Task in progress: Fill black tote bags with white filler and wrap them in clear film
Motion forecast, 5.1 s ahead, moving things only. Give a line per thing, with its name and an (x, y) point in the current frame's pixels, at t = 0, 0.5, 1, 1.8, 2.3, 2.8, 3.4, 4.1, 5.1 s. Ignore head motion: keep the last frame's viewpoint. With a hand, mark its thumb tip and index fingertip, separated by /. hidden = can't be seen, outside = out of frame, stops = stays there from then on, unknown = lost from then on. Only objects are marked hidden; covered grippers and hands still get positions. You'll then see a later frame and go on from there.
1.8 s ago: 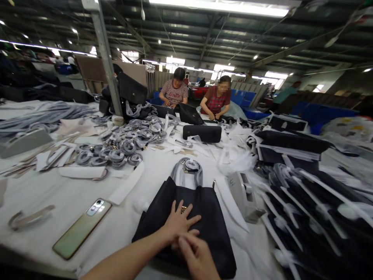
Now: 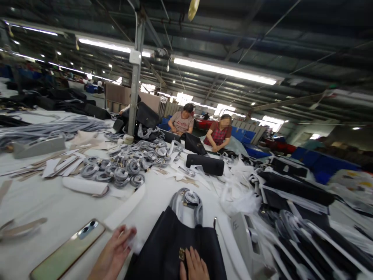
black tote bag: (178, 253) (178, 253) (178, 253) (178, 253) (178, 253) (178, 253) (178, 253) (173, 239) (172, 229)
white foam filler strip: (126, 208) (126, 208) (126, 208) (126, 208) (134, 199) (132, 198) (122, 244) (122, 212) (150, 218)
clear film strip: (134, 245) (106, 211) (129, 239) (113, 229) (101, 219) stops
left hand: (130, 228)/(126, 222) (87, 184)/(88, 180) (144, 236)/(143, 237) (110, 227)/(104, 222) (130, 212)/(128, 203) (129, 202)/(128, 197) (135, 219)/(129, 203) (120, 232)/(118, 220) (144, 236)/(139, 243)

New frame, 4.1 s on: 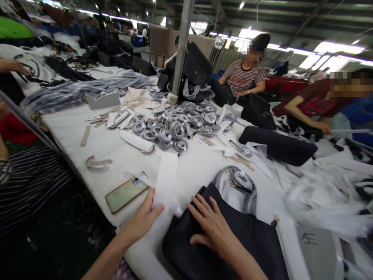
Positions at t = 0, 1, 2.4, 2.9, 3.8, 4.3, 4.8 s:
black tote bag: (224, 241) (227, 235) (226, 254) (219, 261) outside (244, 268) (245, 266)
white foam filler strip: (165, 183) (193, 198) hidden (199, 194) stops
white foam filler strip: (291, 249) (291, 249) (291, 249) (291, 249) (275, 258) (258, 243) (269, 254)
left hand: (163, 204)/(161, 189) (186, 217)/(181, 220) unknown
right hand: (190, 238)/(188, 206) (190, 231)/(190, 228) (185, 212)/(189, 206) outside outside outside outside

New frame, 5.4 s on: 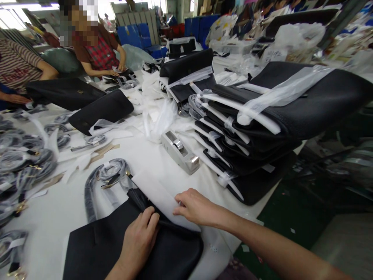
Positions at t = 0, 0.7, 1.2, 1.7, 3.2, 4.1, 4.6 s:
black tote bag: (131, 245) (133, 237) (132, 224) (132, 213) (123, 223) (139, 238) (138, 243)
white foam filler strip: (163, 199) (162, 197) (153, 200) (140, 204) hidden hidden hidden
left hand: (155, 220)/(159, 217) (156, 219)/(165, 212) unknown
right hand: (173, 212)/(184, 211) (184, 220)/(180, 216) unknown

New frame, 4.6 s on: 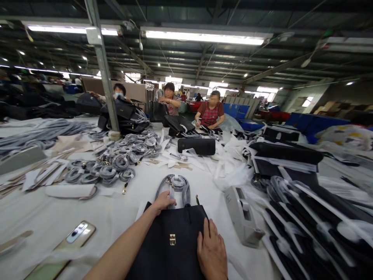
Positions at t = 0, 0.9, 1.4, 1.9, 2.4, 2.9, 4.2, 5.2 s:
black tote bag: (173, 246) (171, 252) (170, 263) (171, 259) (170, 255) (169, 262) (165, 262) (166, 251)
white foam filler strip: (140, 213) (140, 213) (140, 213) (140, 213) (132, 233) stops
white foam filler strip: (203, 206) (203, 206) (203, 206) (203, 206) (207, 232) (206, 237) (209, 239) (209, 239)
clear film strip: (87, 253) (87, 253) (87, 253) (87, 253) (87, 253) (87, 253) (87, 253) (78, 245)
left hand: (176, 196)/(175, 197) (179, 195)/(181, 195) (169, 268)/(179, 247) (137, 275)/(137, 252) (133, 258)/(116, 245) (128, 260)/(116, 240) outside/(174, 262) (105, 246)/(103, 246)
right hand: (203, 233)/(205, 218) (202, 233)/(205, 219) (201, 234)/(203, 219) (200, 233)/(204, 219) (200, 226)/(210, 217) (203, 243)/(215, 232) (202, 244)/(211, 229) (163, 259)/(164, 239)

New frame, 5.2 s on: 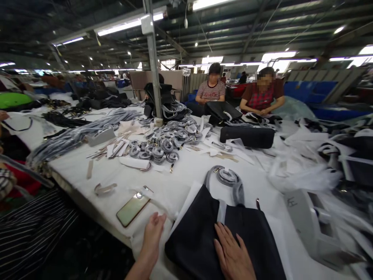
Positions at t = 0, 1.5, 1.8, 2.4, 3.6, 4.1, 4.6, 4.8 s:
clear film strip: (160, 206) (152, 186) (177, 212) (158, 195) (239, 246) (235, 241) (249, 252) (247, 251)
left hand: (167, 213)/(165, 213) (134, 171)/(143, 172) (176, 202)/(177, 203) (139, 172)/(146, 170) (215, 242)/(223, 227) (221, 247)/(227, 230) (219, 249)/(230, 231) (226, 249)/(230, 229)

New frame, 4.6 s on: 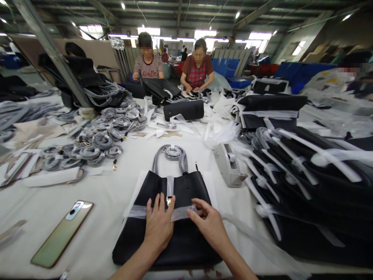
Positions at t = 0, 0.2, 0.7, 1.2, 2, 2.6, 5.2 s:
clear film strip: (172, 213) (173, 213) (168, 210) (168, 212) (160, 215) (160, 215) (163, 216)
left hand: (168, 214)/(174, 195) (173, 212)/(174, 194) (180, 214)/(177, 194) (179, 214)/(179, 196) (179, 227)/(188, 215) (180, 227)/(189, 215) (191, 234)/(197, 215)
right hand: (191, 208)/(192, 198) (194, 204)/(191, 206) (201, 204)/(195, 199) (188, 222)/(178, 212) (230, 224)/(228, 230) (231, 216)/(233, 212) (225, 200)/(225, 217)

